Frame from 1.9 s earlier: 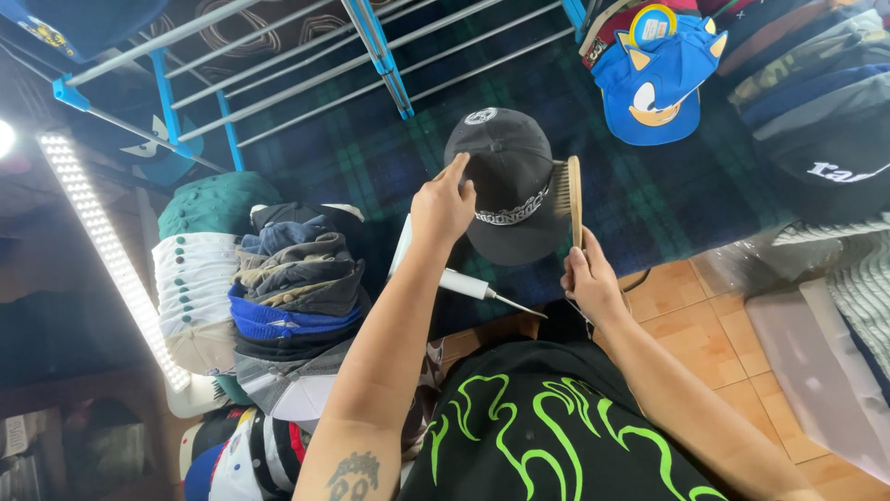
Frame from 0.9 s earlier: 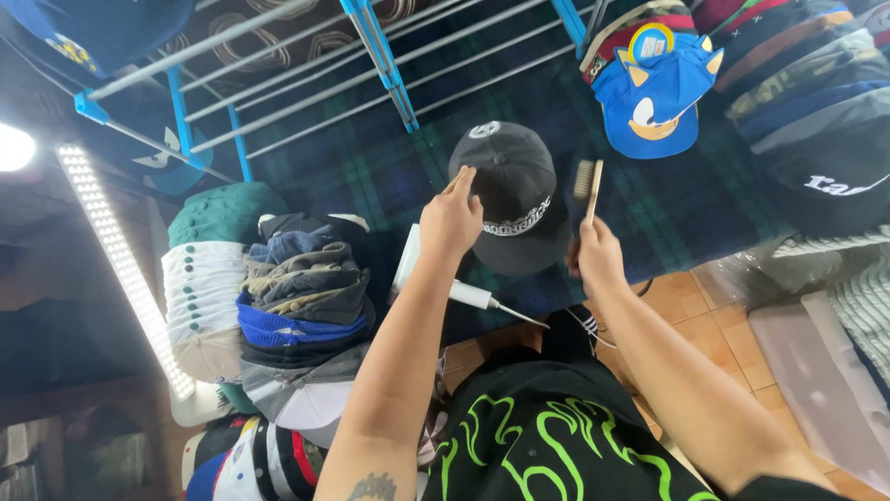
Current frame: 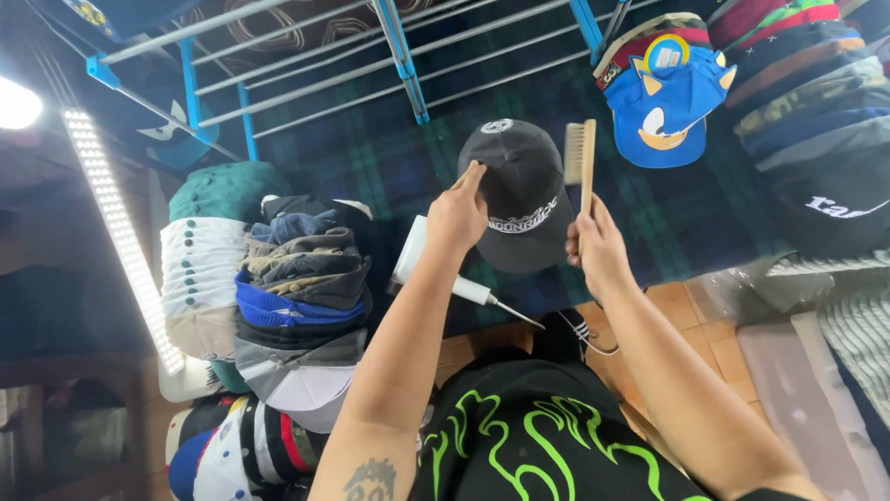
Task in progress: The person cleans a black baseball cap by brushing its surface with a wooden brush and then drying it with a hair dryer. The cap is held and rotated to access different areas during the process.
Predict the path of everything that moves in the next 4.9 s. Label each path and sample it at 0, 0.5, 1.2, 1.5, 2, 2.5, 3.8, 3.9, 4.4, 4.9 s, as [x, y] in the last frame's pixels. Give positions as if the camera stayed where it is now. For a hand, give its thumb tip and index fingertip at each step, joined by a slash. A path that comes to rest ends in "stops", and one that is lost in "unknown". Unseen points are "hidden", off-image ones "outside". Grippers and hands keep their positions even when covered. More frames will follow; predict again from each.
wooden brush: [584, 164] [517, 253] [498, 247] [511, 247] [521, 242] [526, 243] [561, 211] [562, 207] [573, 206] [583, 195]
left hand: [476, 198]/[484, 167] [479, 184]/[481, 169] [483, 185]/[484, 169] [483, 180]/[483, 170] [481, 174]/[477, 176] [484, 171]/[477, 175] [500, 171]/[486, 172] stops
right hand: [583, 212]/[587, 196] [561, 263]/[556, 258] [541, 268]/[531, 258] [556, 263]/[555, 260] [577, 246]/[564, 247] [578, 247]/[570, 247] [612, 195]/[594, 189] [610, 187]/[595, 183] [615, 175]/[595, 175] [617, 165]/[600, 162]

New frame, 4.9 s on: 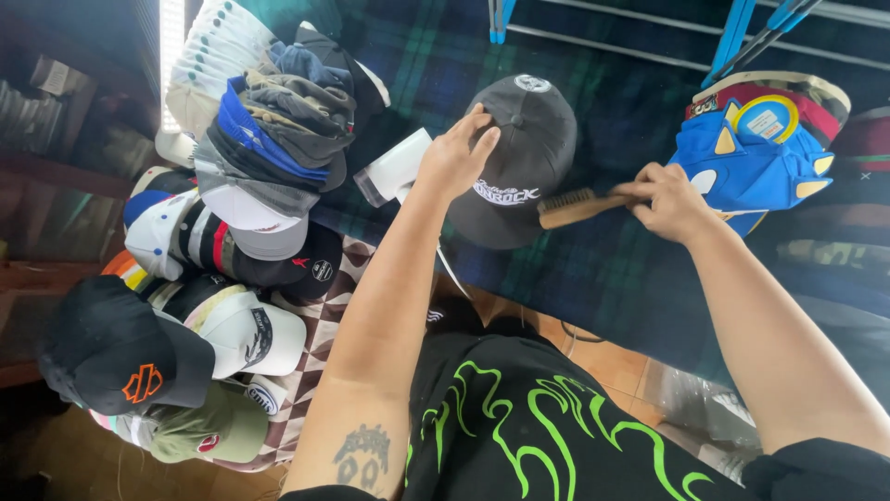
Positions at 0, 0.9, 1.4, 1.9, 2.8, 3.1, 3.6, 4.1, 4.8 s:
wooden brush: [578, 209] [588, 207] [609, 183] [589, 206] [590, 212] [587, 217] [567, 226] [598, 217] [520, 228]
right hand: [630, 202]/[615, 189] [614, 239]/[618, 220] [611, 229]/[623, 215] [598, 246]/[609, 232] [603, 254]/[616, 236] [603, 261]/[614, 241] [589, 267]/[599, 245] [610, 263]/[624, 242] [555, 260]/[557, 235]

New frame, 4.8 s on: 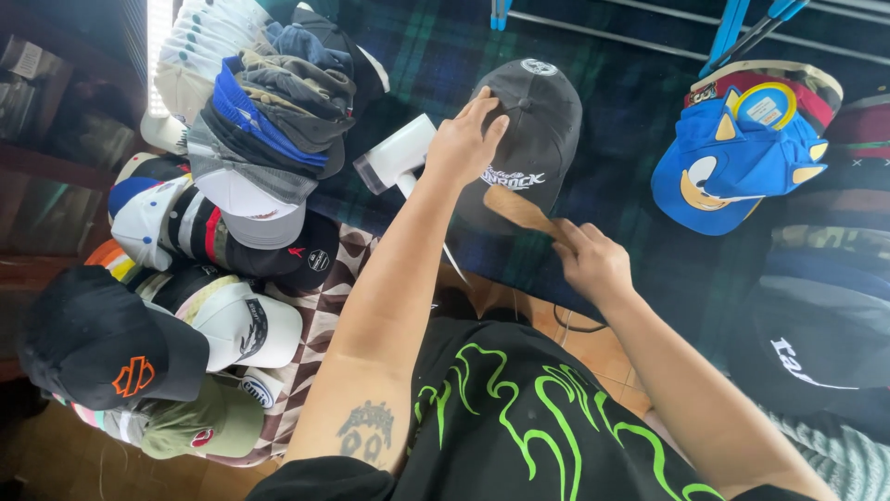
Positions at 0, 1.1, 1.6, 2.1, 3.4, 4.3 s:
wooden brush: [523, 213] [476, 195] [470, 186] [470, 207] [485, 210] [549, 231]
black baseball cap with white lettering: [523, 142] [520, 137] [504, 132] stops
left hand: [503, 116]/[496, 100] [494, 119]/[496, 106] [483, 120]/[490, 107] [477, 121]/[490, 107] [473, 124]/[484, 107] [479, 116]/[485, 105]
right hand: [559, 245]/[560, 220] [497, 234]/[513, 221] [484, 224]/[492, 206] [480, 257]/[492, 228] [498, 243]/[513, 233] [529, 277]/[552, 263]

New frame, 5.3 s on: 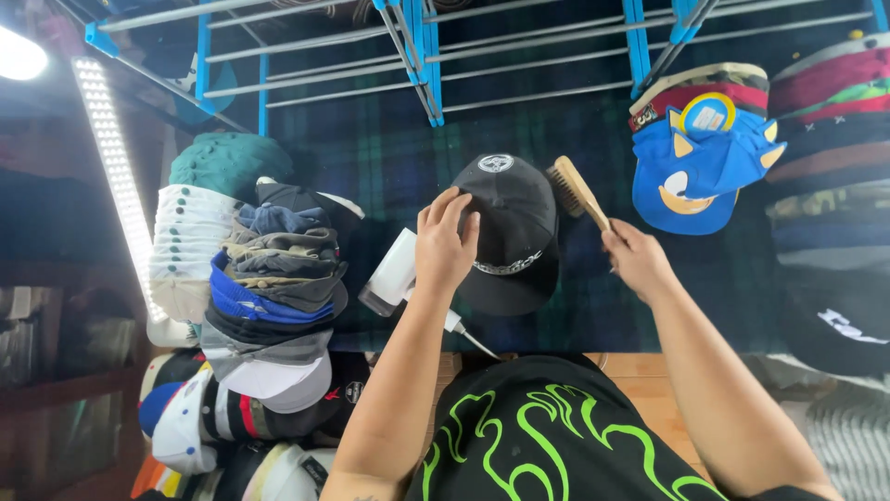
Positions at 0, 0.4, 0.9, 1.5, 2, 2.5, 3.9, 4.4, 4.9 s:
wooden brush: [580, 192] [550, 154] [498, 143] [438, 183] [443, 176] [532, 144] [463, 179] [443, 163] [441, 183]
left hand: [474, 215]/[469, 199] [490, 206]/[480, 181] [488, 210]/[468, 185] [484, 210]/[457, 186] [485, 209]/[458, 186] [485, 209]/[459, 187] [465, 215]/[465, 204] [445, 190]/[444, 176] [435, 209]/[432, 181]
right hand: [606, 231]/[605, 220] [597, 163]/[593, 157] [547, 126]/[535, 126] [461, 147]/[465, 150] [459, 140]/[464, 145] [560, 120]/[566, 125] [531, 255]/[539, 206] [532, 250]/[536, 205] [530, 243]/[540, 207]

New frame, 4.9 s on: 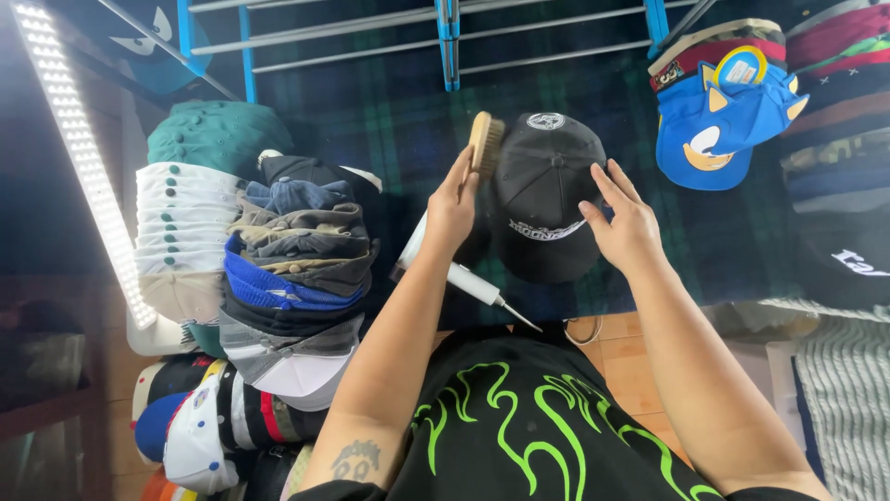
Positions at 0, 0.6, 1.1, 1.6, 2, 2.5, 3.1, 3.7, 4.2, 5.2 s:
wooden brush: [481, 147] [476, 180] [478, 219] [488, 235] [505, 262] [591, 290] [621, 238] [630, 235] [618, 282] [490, 245]
black baseball cap with white lettering: [548, 195] [545, 197] [545, 198] [557, 205] [565, 206] [561, 207] [562, 208] [561, 205] [565, 208] [572, 205]
left hand: [475, 176]/[469, 147] [478, 209]/[469, 181] [481, 245]/[468, 222] [502, 263]/[482, 238] [520, 287]/[495, 263] [589, 324]/[590, 293] [610, 281]/[618, 240] [621, 272]/[630, 238] [603, 318]/[616, 286] [499, 264]/[479, 248]
right hand: [583, 206]/[595, 167] [584, 206]/[595, 165] [581, 204]/[573, 172] [576, 221]/[572, 176] [586, 222]/[574, 167] [632, 210]/[571, 169] [639, 200]/[574, 169] [633, 200]/[572, 169] [628, 205]/[572, 170] [631, 210]/[577, 170]

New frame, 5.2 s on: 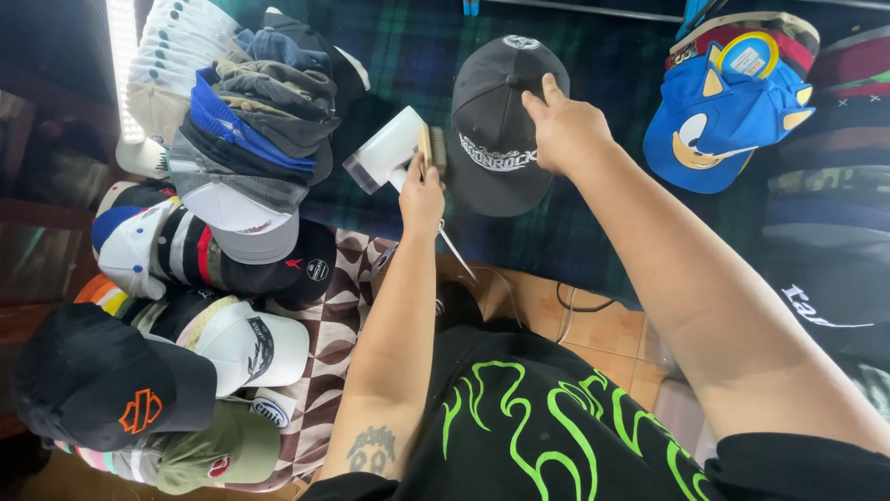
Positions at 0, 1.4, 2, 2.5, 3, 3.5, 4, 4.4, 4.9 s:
wooden brush: [428, 150] [530, 209] [501, 110] [417, 59] [504, 64] [571, 111] [611, 126] [582, 154] [584, 160]
white hair dryer: [388, 152] [388, 152] [388, 152] [388, 152] [388, 152] [388, 152] [388, 152] [383, 142] [375, 134]
left hand: [428, 168]/[421, 154] [523, 249]/[532, 213] [499, 161]/[493, 125] [417, 94]/[413, 65] [476, 97]/[487, 64] [520, 148]/[538, 107] [492, 148]/[506, 120] [409, 185]/[386, 191] [412, 174]/[405, 187]
right hand: [561, 146]/[524, 93] [567, 152]/[522, 93] [568, 135]/[527, 94] [556, 134]/[526, 93] [534, 130]/[527, 90] [546, 145]/[552, 131] [592, 143]/[611, 127] [575, 175]/[596, 159] [581, 204]/[601, 176]

